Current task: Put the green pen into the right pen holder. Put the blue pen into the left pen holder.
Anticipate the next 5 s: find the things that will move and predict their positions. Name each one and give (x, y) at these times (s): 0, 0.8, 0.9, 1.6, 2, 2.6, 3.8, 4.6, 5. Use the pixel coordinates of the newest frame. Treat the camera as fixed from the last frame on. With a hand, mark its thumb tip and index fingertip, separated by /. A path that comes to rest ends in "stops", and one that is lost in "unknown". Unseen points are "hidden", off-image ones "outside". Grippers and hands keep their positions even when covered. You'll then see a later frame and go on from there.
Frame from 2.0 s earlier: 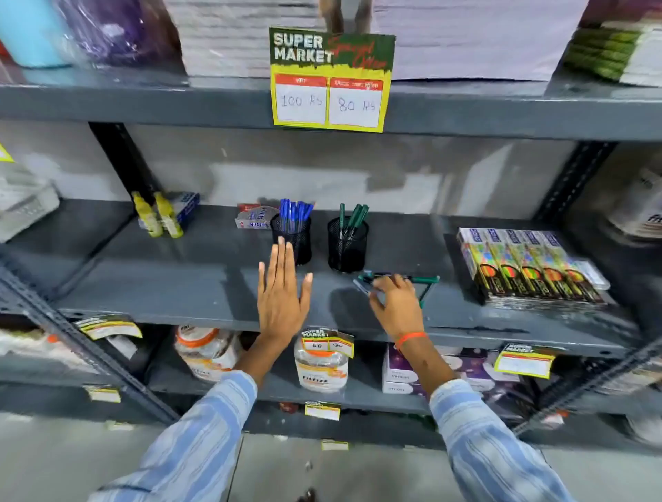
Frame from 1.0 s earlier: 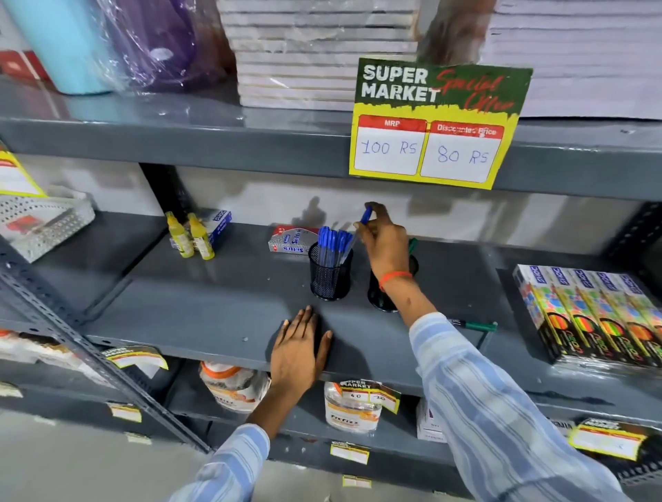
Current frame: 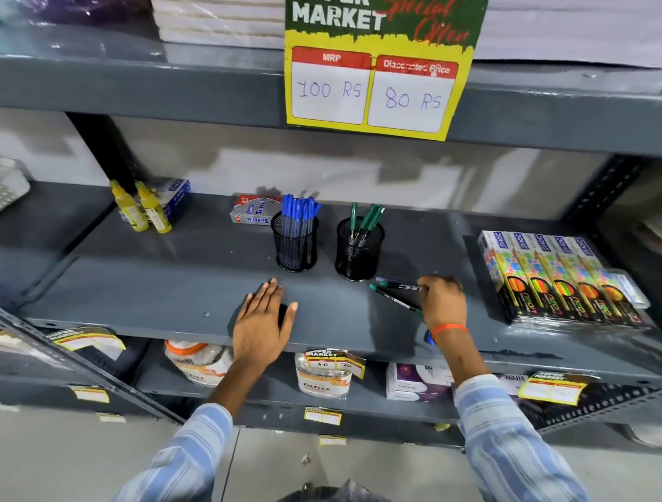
blue pen: hidden (402, 284) (402, 284) (370, 247) (313, 204) hidden hidden hidden hidden
blue pen: (428, 336) (428, 336) (428, 336) (428, 336) (428, 336) (428, 336) (419, 323) (319, 240) (292, 197)
green pen: (403, 287) (412, 302) stops
right hand: (431, 296)/(421, 295) (431, 286)/(433, 281) (431, 286)/(434, 283) (375, 240)/(385, 231) (314, 195)/(321, 193) (347, 245)/(354, 242) (412, 322)/(406, 314) (332, 224)/(336, 222) (312, 186)/(312, 186)

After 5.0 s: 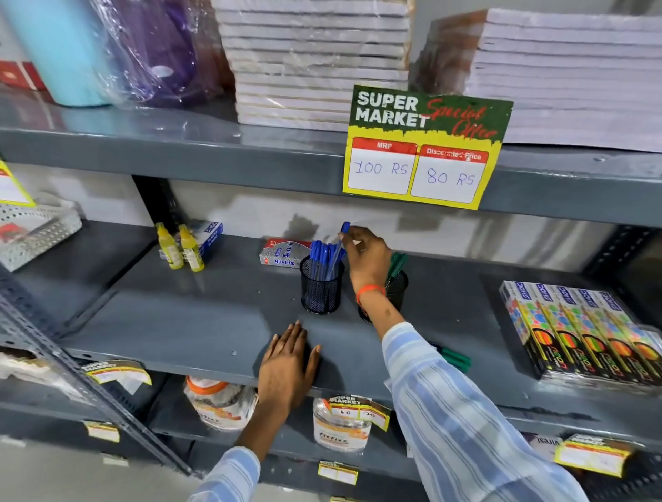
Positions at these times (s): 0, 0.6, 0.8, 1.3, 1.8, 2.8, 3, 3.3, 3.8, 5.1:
green pen: (451, 361) (451, 361) (451, 361) (408, 346) (394, 365) (406, 266) (405, 269) hidden hidden hidden
green pen: (450, 353) (450, 353) (450, 353) (450, 353) (450, 353) (450, 353) (450, 353) (450, 353) (441, 341) (425, 253)
right hand: (343, 235)/(343, 235) (359, 278)/(361, 277) (409, 328)/(413, 325) (403, 360)/(407, 351) (389, 366)/(375, 363) (390, 275)/(394, 278) (392, 274)/(396, 279) (418, 321)/(420, 326) (439, 360)/(450, 361) (403, 262)/(407, 264)

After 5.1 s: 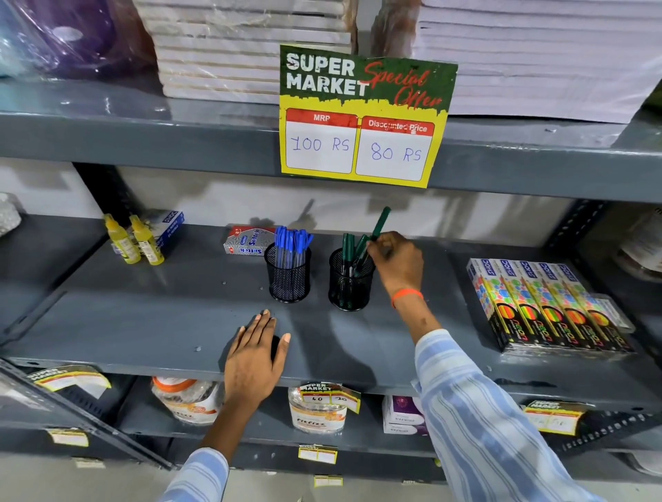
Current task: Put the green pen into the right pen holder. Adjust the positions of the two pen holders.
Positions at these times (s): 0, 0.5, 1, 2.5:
green pen: (373, 237) (351, 257) hidden hidden
black mesh holder with blue pens: (289, 273) (289, 273) (289, 273) (278, 318)
black mesh holder with green pens: (351, 279) (351, 279) (349, 281) (363, 320)
left hand: (286, 335)/(271, 322) (285, 333)/(271, 324) (287, 335)/(270, 323) (299, 345)/(265, 314)
right hand: (369, 245)/(373, 247) (362, 262)/(364, 267) (357, 270)/(378, 263) (341, 353)/(376, 322)

